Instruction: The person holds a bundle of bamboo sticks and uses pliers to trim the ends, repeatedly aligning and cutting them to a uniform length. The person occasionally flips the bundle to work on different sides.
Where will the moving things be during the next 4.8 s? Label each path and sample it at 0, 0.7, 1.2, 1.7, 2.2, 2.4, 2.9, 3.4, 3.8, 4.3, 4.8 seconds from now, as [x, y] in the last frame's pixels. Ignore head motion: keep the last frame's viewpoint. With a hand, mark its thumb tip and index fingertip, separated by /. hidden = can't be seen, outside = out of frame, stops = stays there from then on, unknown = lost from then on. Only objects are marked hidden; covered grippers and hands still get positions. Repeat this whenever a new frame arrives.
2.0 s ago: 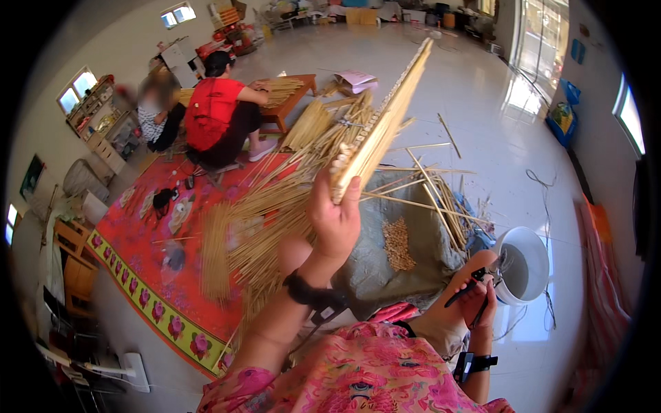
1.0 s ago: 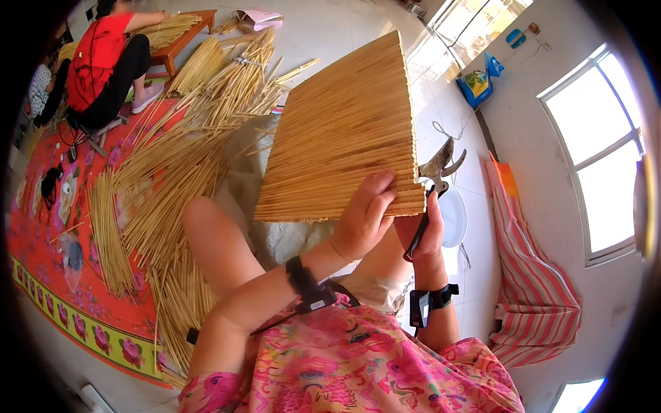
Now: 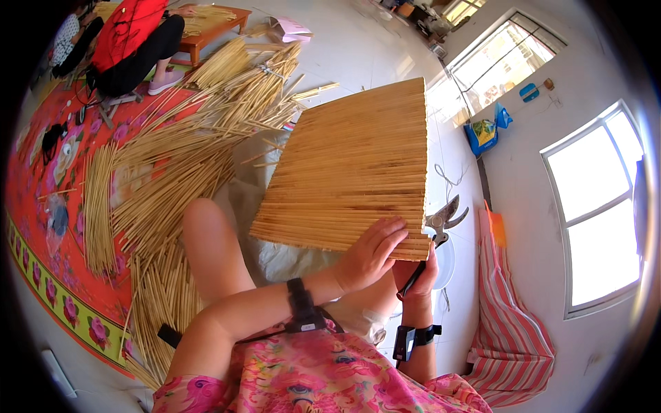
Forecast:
bamboo stick panel: [353, 167] [346, 161] [355, 155] [362, 203] [342, 223] [344, 227] [348, 229] stops
black-handled pruning shears: [436, 231] [430, 225] [426, 246] [446, 249] [378, 179] [368, 177] [358, 176] [359, 173] [360, 176] [368, 170] [363, 171]
left hand: [392, 256]/[405, 231] [379, 221]/[391, 192] [268, 165]/[273, 131] [260, 191]/[266, 168] [251, 201]/[257, 184] [261, 211]/[265, 187] [270, 220]/[270, 186] [271, 222]/[271, 189] [270, 220]/[270, 188] stops
right hand: [433, 244]/[411, 226] [428, 237]/[402, 221] [421, 263]/[409, 244] [442, 279]/[434, 232] [394, 220]/[418, 160] [381, 217]/[403, 166] [374, 212]/[394, 156] [374, 209]/[393, 156] [372, 211]/[403, 171] [384, 207]/[407, 156] [385, 209]/[401, 158]

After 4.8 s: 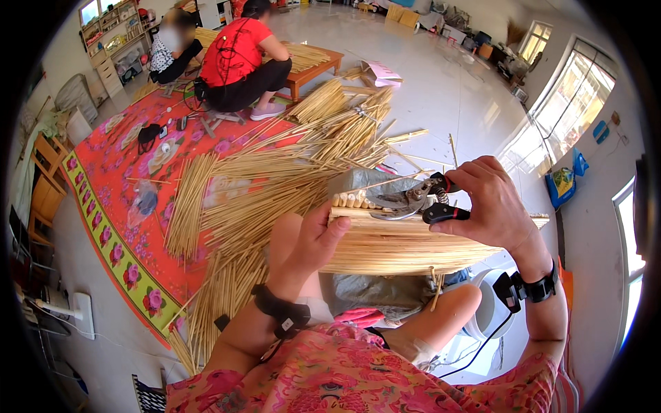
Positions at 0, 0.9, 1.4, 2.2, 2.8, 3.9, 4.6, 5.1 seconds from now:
bamboo stick panel: [411, 244] [410, 243] [414, 241] [426, 219] [394, 177] [391, 225] [397, 218] [398, 217]
black-handled pruning shears: [426, 196] [424, 196] [436, 187] [486, 284] [458, 296] [466, 286] [470, 303] [467, 304]
left hand: [351, 221]/[355, 200] [351, 220]/[356, 201] [348, 216]/[352, 198] [334, 181]/[334, 165] [290, 141]/[299, 135] [319, 244]/[323, 238] [353, 237]/[353, 230] [356, 234]/[351, 223]
right hand: [439, 227]/[456, 188] [433, 227]/[459, 193] [443, 218]/[470, 193] [489, 287]/[474, 282] [455, 303]/[446, 295] [458, 286]/[454, 283] [452, 301]/[464, 291] [453, 305]/[459, 299]

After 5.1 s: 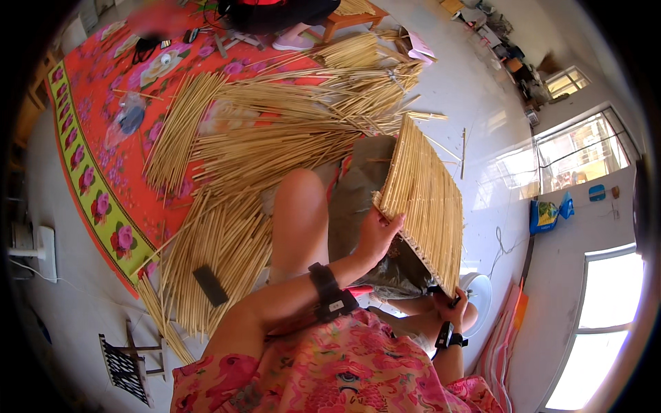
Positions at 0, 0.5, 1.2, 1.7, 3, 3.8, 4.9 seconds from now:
bamboo stick panel: [426, 201] [423, 209] [453, 193] [494, 124] [419, 211] [444, 172] [459, 172]
black-handled pruning shears: [454, 297] [460, 292] [469, 291] [454, 283] [421, 289] [429, 287] [432, 293]
left hand: [403, 214]/[396, 200] [356, 212]/[358, 205] [368, 198]/[370, 194] [419, 112]/[415, 90] [355, 194]/[344, 184] [384, 202]/[381, 184] [372, 177]/[369, 159]
right hand: [442, 296]/[449, 291] [452, 289]/[445, 284] [465, 297]/[458, 279] [458, 287]/[451, 274] [424, 275]/[415, 263] [429, 279]/[424, 260] [435, 280]/[429, 271]

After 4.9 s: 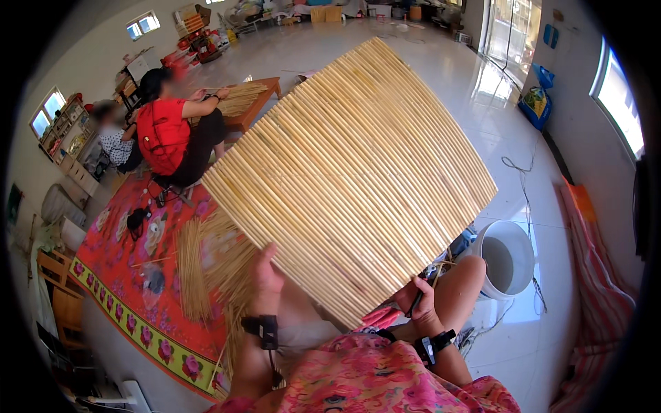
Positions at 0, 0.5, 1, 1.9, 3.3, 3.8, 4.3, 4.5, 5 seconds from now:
bamboo stick panel: [351, 178] [343, 205] [343, 222] [372, 182] [313, 154] [300, 153] [295, 152] [302, 154] [369, 192]
black-handled pruning shears: [421, 291] [445, 284] [439, 300] [469, 188] [466, 245] stops
left hand: [271, 245]/[273, 230] [242, 226]/[254, 219] [245, 214]/[259, 210] [265, 191]/[282, 192] [241, 192]/[259, 209] [233, 202]/[259, 219] [232, 207]/[257, 222] [232, 209]/[262, 220] [279, 203]/[291, 205]
right hand: [415, 279]/[407, 273] [445, 272]/[431, 257] [442, 281]/[429, 262] [483, 170]/[467, 179] [469, 239]/[459, 235] [469, 243]/[454, 237] [469, 245]/[452, 237] [469, 245]/[452, 238] [467, 251]/[454, 242]

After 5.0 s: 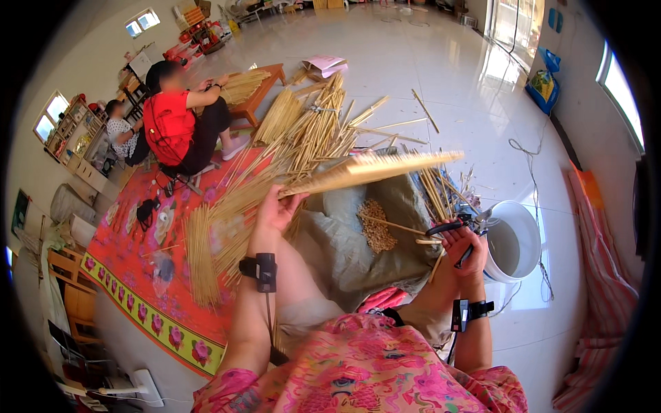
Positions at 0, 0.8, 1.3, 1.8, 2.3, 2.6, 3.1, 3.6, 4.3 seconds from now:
bamboo stick panel: [370, 170] [354, 235] [347, 234] [350, 209] [348, 153] [360, 165] [325, 153] [303, 154] [363, 200]
black-handled pruning shears: [467, 226] [451, 249] [451, 249] [463, 248] [480, 242] [475, 250] [474, 256] [464, 256] [485, 238]
left hand: [281, 184]/[294, 185] [290, 249]/[284, 237] [338, 286]/[346, 268] [315, 234]/[323, 214] [237, 173]/[233, 153] [242, 183]/[249, 168] [221, 185]/[231, 176] [205, 198]/[216, 188] [287, 213]/[283, 188]
right hand: [469, 229]/[456, 220] [452, 251]/[441, 247] [449, 252]/[436, 249] [453, 260]/[449, 242] [459, 263]/[466, 236] [448, 276]/[450, 244] [453, 280]/[481, 242] [445, 278]/[445, 252] [455, 272]/[454, 230]

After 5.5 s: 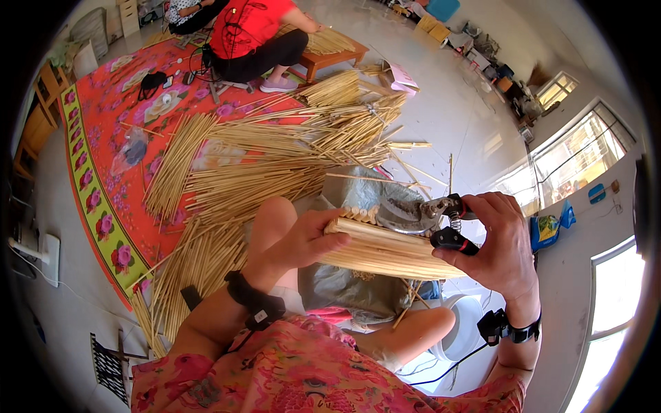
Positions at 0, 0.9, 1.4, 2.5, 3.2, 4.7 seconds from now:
black-handled pruning shears: [432, 215] [424, 215] [424, 212] [424, 211] [418, 212] [420, 216]
right hand: [445, 252]/[467, 206] [432, 253]/[454, 204] [438, 244]/[460, 198] [437, 246]/[457, 200] [431, 245]/[450, 206] [426, 249]/[461, 223]

